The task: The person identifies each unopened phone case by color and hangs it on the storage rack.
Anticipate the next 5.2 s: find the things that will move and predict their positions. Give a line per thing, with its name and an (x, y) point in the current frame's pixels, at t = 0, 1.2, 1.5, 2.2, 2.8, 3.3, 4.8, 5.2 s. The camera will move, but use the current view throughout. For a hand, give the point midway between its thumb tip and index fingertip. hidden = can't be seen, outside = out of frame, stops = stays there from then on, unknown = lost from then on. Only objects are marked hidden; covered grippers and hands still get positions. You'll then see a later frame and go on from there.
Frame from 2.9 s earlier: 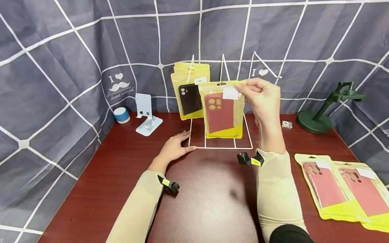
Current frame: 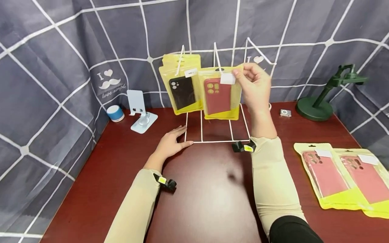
pink phone case in yellow pouch: (220, 94) (221, 83) (220, 82) stops
right hand: (238, 69) (228, 84) (227, 83) (229, 83) (231, 82) (237, 78) (326, 149) (324, 150)

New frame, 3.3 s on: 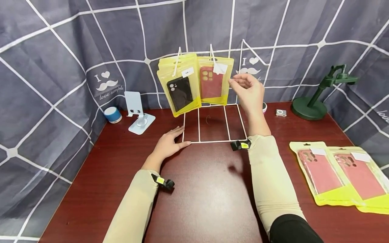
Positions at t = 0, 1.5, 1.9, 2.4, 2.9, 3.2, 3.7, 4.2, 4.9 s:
pink phone case in yellow pouch: (321, 171) (321, 171) (320, 172) (311, 174) (306, 169) (301, 164) (290, 142) (287, 127) (283, 125)
right hand: (234, 79) (320, 147) (318, 148) (313, 150) (308, 141) (305, 134) (309, 120) (319, 107) (316, 105)

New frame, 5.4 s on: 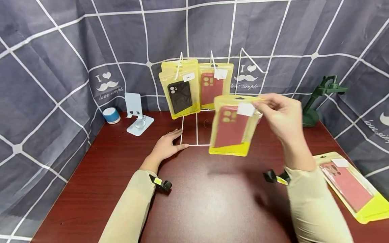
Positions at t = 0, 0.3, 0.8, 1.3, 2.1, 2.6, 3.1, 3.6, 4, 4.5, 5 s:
pink phone case in yellow pouch: (234, 126) (211, 103) (217, 105) (217, 103) (214, 98) (217, 96) (218, 93) (217, 93) (217, 91) (218, 91) (214, 89)
right hand: (257, 101) (232, 82) (234, 81) (232, 81) (220, 92) (224, 90) (226, 86) (225, 87) (226, 88) (230, 87) (233, 84)

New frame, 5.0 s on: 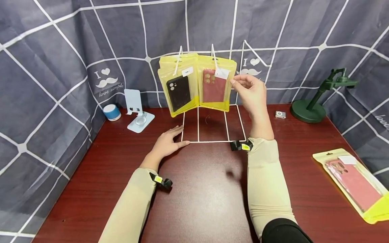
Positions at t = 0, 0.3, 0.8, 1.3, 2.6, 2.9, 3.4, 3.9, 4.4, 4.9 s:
pink phone case in yellow pouch: (353, 184) (353, 184) (353, 184) (353, 184) (353, 184) (353, 184) (353, 184) (340, 178) (326, 167) (304, 160)
right hand: (234, 80) (239, 76) (242, 74) (249, 82) (288, 113) (307, 122) (340, 147) (333, 161) (318, 146) (298, 143)

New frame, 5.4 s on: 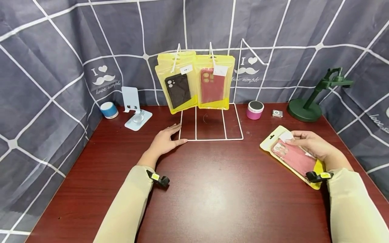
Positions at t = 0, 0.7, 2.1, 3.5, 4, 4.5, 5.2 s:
pink phone case in yellow pouch: (295, 157) (295, 157) (240, 107) (224, 100) (214, 92) (214, 90) (216, 89)
right hand: (289, 141) (288, 141) (247, 93) (229, 83) (224, 81) (225, 81) (227, 82)

